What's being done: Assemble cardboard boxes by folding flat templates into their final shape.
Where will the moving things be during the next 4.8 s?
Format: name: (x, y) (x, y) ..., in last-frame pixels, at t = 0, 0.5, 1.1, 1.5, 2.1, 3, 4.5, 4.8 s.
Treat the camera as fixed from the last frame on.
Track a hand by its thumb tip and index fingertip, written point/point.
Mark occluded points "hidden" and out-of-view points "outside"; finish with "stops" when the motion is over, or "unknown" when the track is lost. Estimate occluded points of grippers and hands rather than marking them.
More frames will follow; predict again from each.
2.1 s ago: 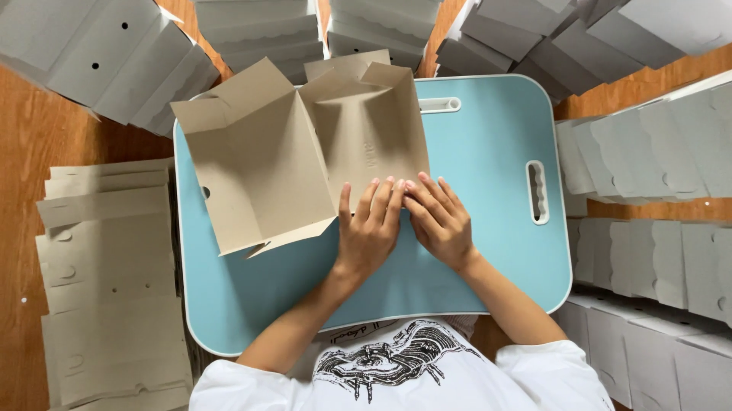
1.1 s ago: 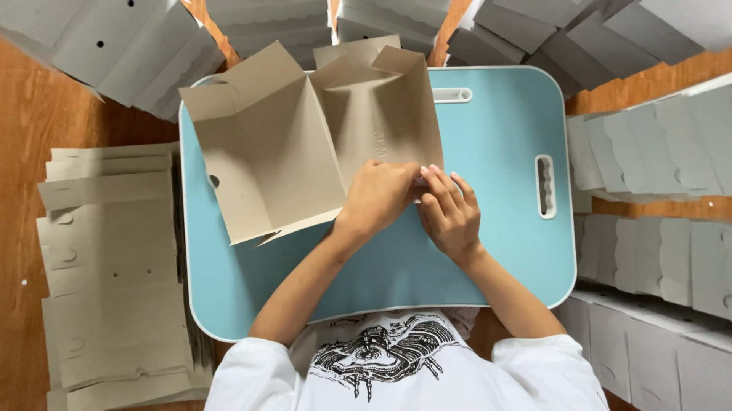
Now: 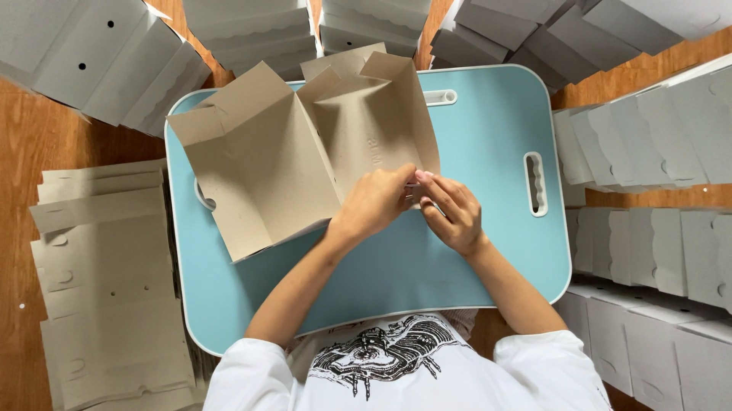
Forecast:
brown cardboard box with hinged lid: (313, 151) (310, 146) (312, 145) (319, 144) (367, 142) (423, 155) (439, 140) (419, 127)
left hand: (409, 202)/(410, 185) (404, 192)/(401, 178) (399, 191)/(405, 195) (410, 212)/(411, 208) (385, 233)/(400, 241) (359, 162)/(355, 160) (383, 235)/(374, 239) (375, 225)/(353, 239)
right hand: (419, 194)/(424, 204) (425, 188)/(427, 194) (426, 185)/(421, 190) (421, 196)/(415, 185) (452, 194)/(453, 167) (406, 277)/(377, 219) (414, 273)/(413, 180) (413, 247)/(397, 188)

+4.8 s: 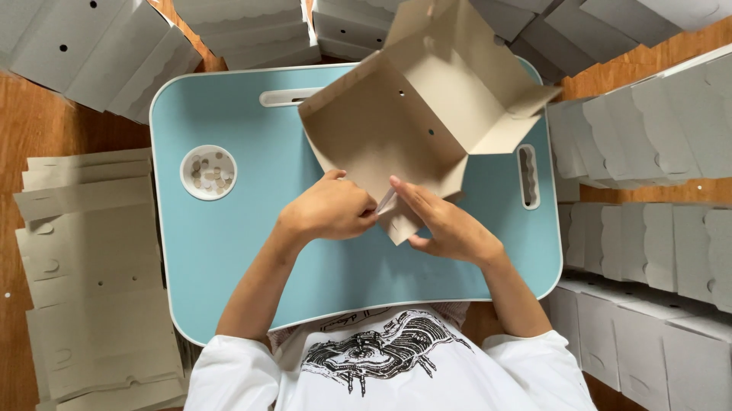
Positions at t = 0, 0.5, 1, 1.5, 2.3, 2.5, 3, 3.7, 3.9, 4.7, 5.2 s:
left hand: (375, 215)/(352, 229) (363, 206)/(358, 212) (374, 215)/(390, 197) (374, 230)/(391, 211) (379, 224)/(384, 214) (378, 224)/(386, 213) (383, 229)/(396, 219) (398, 234)/(400, 209) (391, 232)/(400, 202) (388, 234)/(404, 201) (369, 226)/(392, 193)
right hand: (412, 238)/(397, 178) (397, 218)/(398, 224) (403, 226)/(405, 234) (403, 222)/(404, 234) (406, 220)/(408, 232) (404, 221)/(406, 233) (404, 218)/(407, 229) (398, 213)/(419, 186) (397, 213)/(420, 183) (399, 208)/(415, 195) (414, 191)/(426, 172)

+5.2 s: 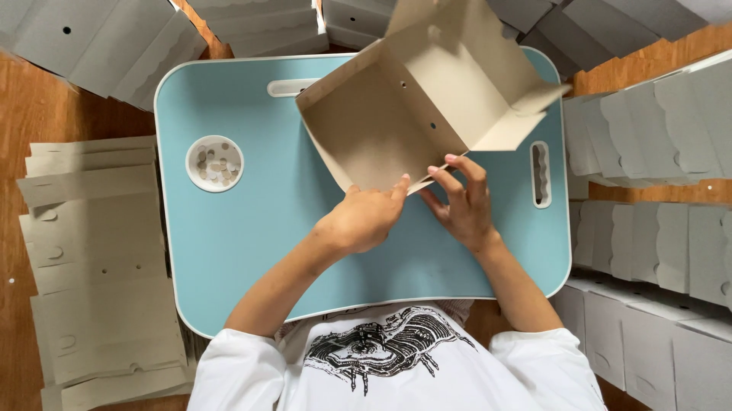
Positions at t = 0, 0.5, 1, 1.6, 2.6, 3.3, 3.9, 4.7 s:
brown cardboard box with hinged lid: (423, 100) (414, 96) (402, 98) (390, 106) (394, 118) (390, 124) (395, 128) (389, 126)
left hand: (373, 221)/(398, 187) (378, 213)/(403, 183) (410, 213)/(406, 169) (409, 191)/(405, 181) (402, 186)/(400, 189) (407, 192)/(403, 191) (412, 185)/(414, 179) (404, 186)/(410, 179)
right hand: (421, 185)/(434, 167) (437, 168)/(440, 164) (428, 172)/(429, 176) (419, 183)/(422, 190) (415, 184)/(421, 195) (418, 185)/(423, 193) (429, 171)/(430, 179) (430, 179)/(426, 185)

